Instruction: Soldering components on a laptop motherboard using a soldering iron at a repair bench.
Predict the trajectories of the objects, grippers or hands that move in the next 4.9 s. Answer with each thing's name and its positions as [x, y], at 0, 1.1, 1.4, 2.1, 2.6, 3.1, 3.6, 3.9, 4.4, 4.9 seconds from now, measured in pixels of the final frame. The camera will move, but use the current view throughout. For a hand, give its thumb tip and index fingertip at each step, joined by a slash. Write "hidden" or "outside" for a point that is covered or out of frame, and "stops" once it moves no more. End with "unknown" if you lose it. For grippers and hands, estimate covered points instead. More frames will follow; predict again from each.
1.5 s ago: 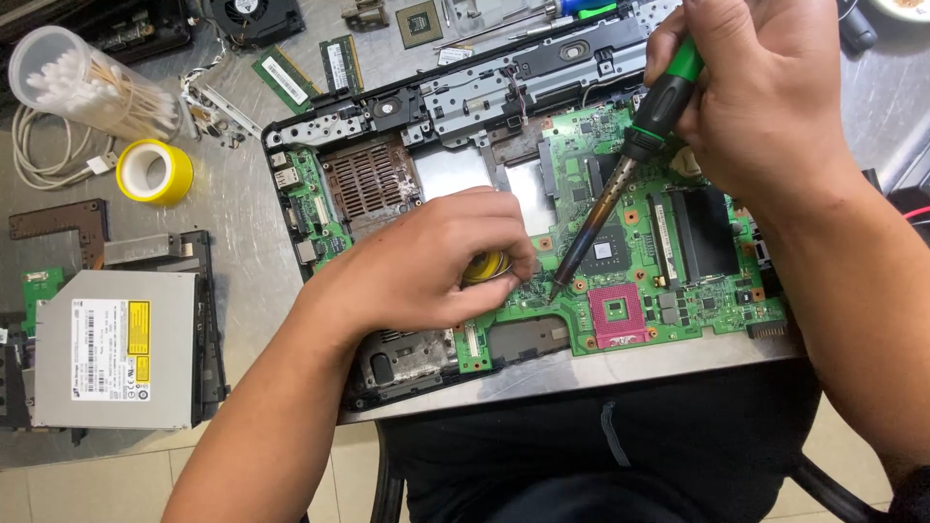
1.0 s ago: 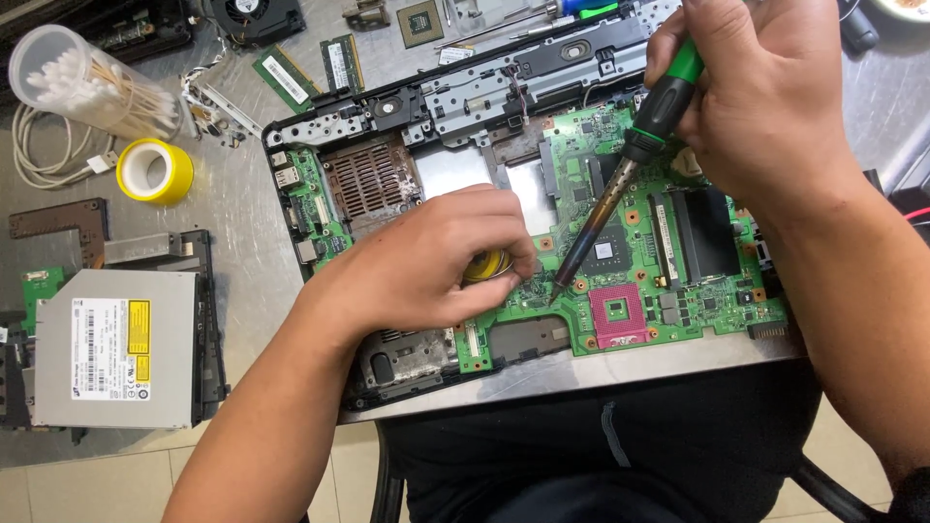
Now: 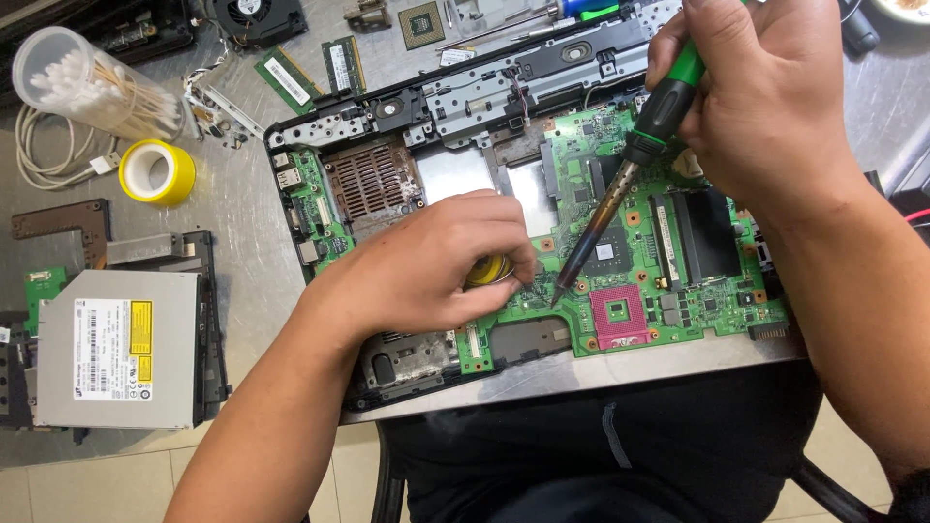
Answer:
right hand: outside/[670, 66] outside/[662, 69] outside/[668, 63] outside/[669, 63] outside/[666, 70] outside/[666, 68] outside/[660, 63] outside/[671, 52] outside/[680, 10] outside

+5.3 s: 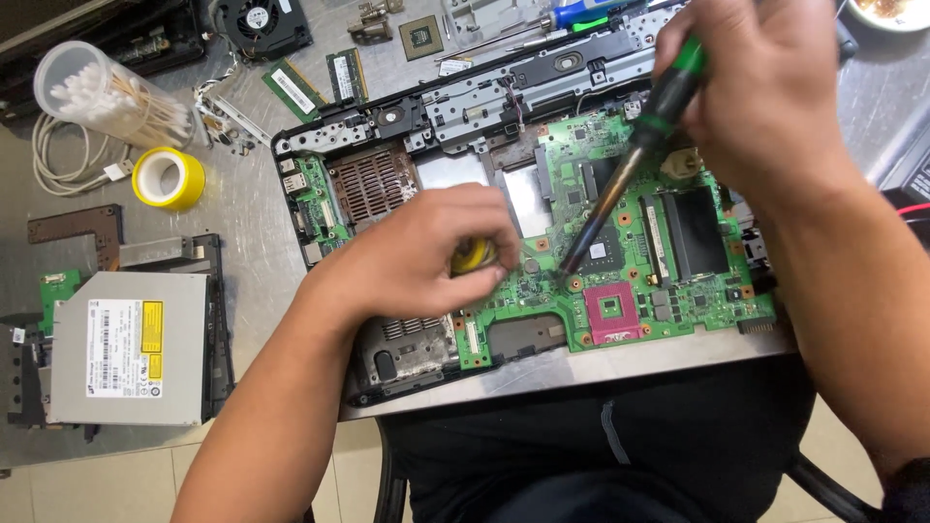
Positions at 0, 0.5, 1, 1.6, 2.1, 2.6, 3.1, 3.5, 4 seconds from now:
green and black soldering iron: [648, 134] outside [862, 362] outside hidden outside outside outside outside
yellow solder wire spool: [471, 256] [438, 215] [375, 196] [407, 246] [642, 36] hidden hidden hidden hidden
left hand: [492, 269]/[501, 275] [479, 237]/[490, 183] [426, 192]/[392, 197] [454, 238]/[413, 244] [698, 46]/[661, 45] outside [923, 28]/outside outside outside
right hand: outside/[674, 50] outside outside outside unknown

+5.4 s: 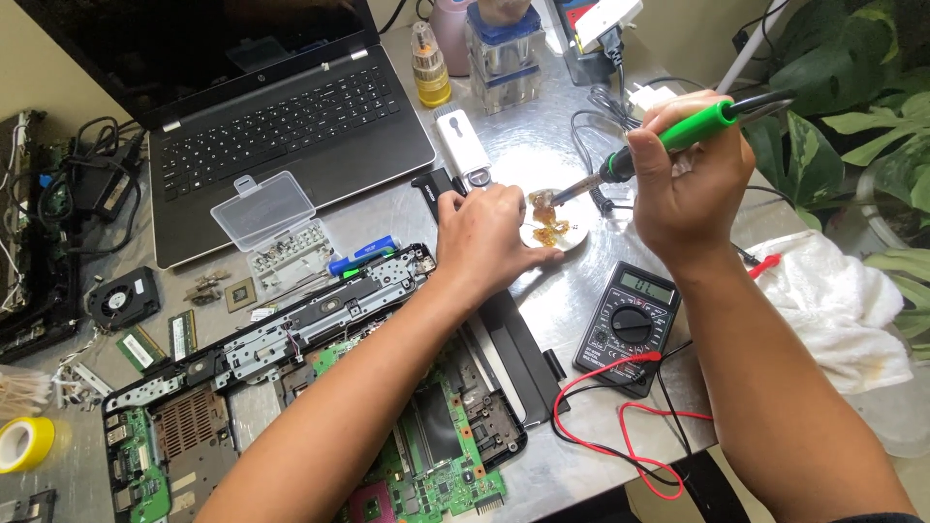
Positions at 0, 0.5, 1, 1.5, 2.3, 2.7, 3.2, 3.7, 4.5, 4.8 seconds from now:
green and black soldering iron: [616, 166] [613, 165] [609, 168] [605, 171] [600, 172] [600, 173] [614, 170] [601, 175] [618, 163] [639, 154]
right hand: [640, 127]/[658, 131] [633, 127]/[651, 128] [623, 127]/[638, 132] [617, 128]/[633, 140] [608, 135]/[623, 146] [605, 143]/[624, 148] [625, 139]/[650, 137] [606, 144]/[626, 146] [640, 137]/[659, 133] [696, 118]/[701, 117]

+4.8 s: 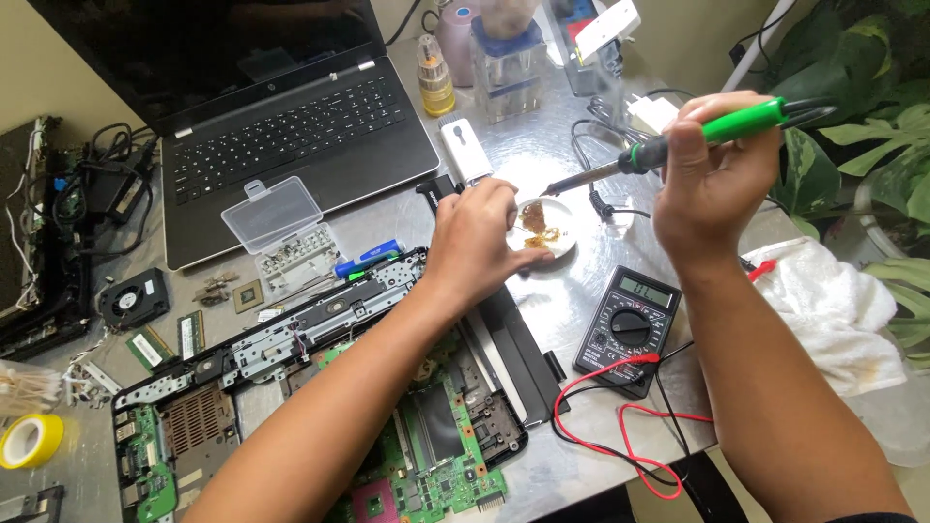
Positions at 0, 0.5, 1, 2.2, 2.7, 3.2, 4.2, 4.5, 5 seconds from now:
green and black soldering iron: [636, 158] [659, 143] [606, 151] [469, 270] [484, 281] [430, 323] [433, 322] [416, 331] [412, 333]
yellow solder wire spool: hidden [314, 301] [157, 409] [224, 445] [246, 457] [272, 461] [280, 453] [283, 452] [274, 450]
left hand: [553, 260]/[511, 226] [383, 296]/[325, 305] [196, 397]/[178, 401] [247, 441]/[243, 441] [271, 462]/[269, 459] [296, 464]/[293, 462] [303, 454]/[299, 451] [308, 455]/[303, 451] [301, 451]/[299, 446]
right hand: [689, 124]/[695, 124] [741, 81]/[722, 100] [671, 78]/[648, 108] [476, 228]/[472, 244] [504, 263]/[494, 260] [434, 275]/[452, 297] [439, 270]/[443, 283] [419, 269]/[426, 287] [413, 269]/[421, 289]

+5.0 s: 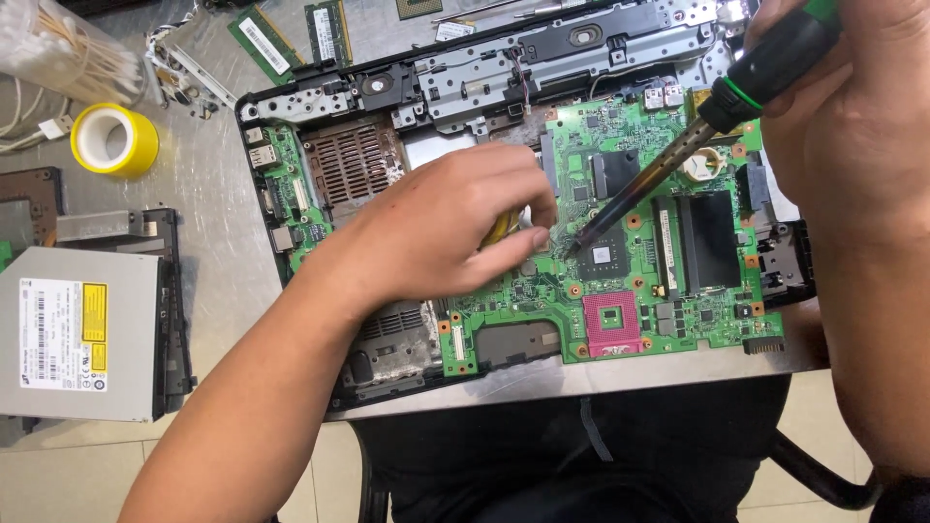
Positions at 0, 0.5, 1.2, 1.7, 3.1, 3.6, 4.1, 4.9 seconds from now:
yellow solder wire spool: [500, 227] [490, 209] [487, 222] [486, 228] [483, 235] [483, 237] [485, 242] [492, 245]
left hand: [542, 236]/[537, 229] [495, 239]/[518, 192] [510, 241]/[540, 222] [528, 266]/[542, 228] [508, 256]/[540, 242] [510, 257]/[540, 245] [515, 258]/[542, 249] [520, 266]/[545, 253]

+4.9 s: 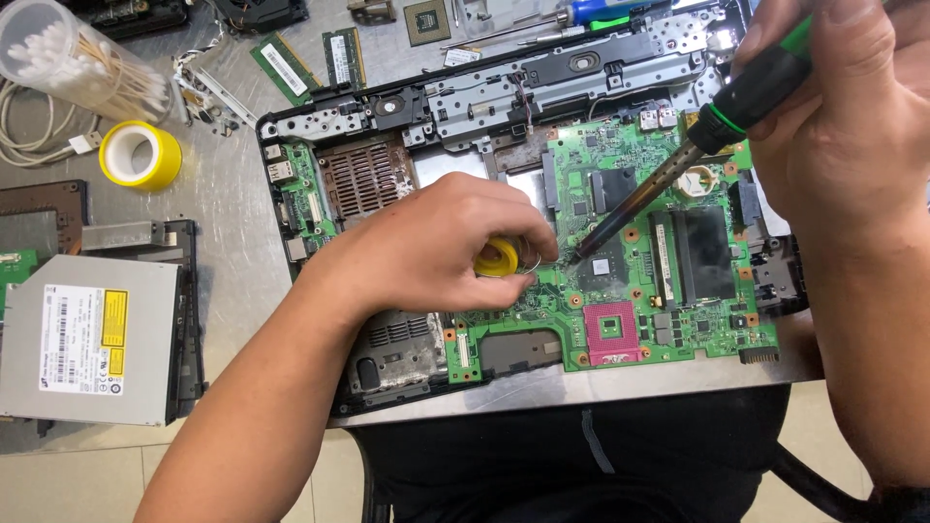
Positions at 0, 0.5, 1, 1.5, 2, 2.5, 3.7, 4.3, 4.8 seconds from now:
left hand: [524, 277]/[548, 265] [526, 279]/[548, 265] [531, 281]/[549, 261] [532, 282]/[536, 262] [522, 276]/[538, 249] [505, 271]/[530, 246] [518, 268]/[527, 268] stops
right hand: outside/[762, 48] outside/[782, 30] outside/[764, 49] stops

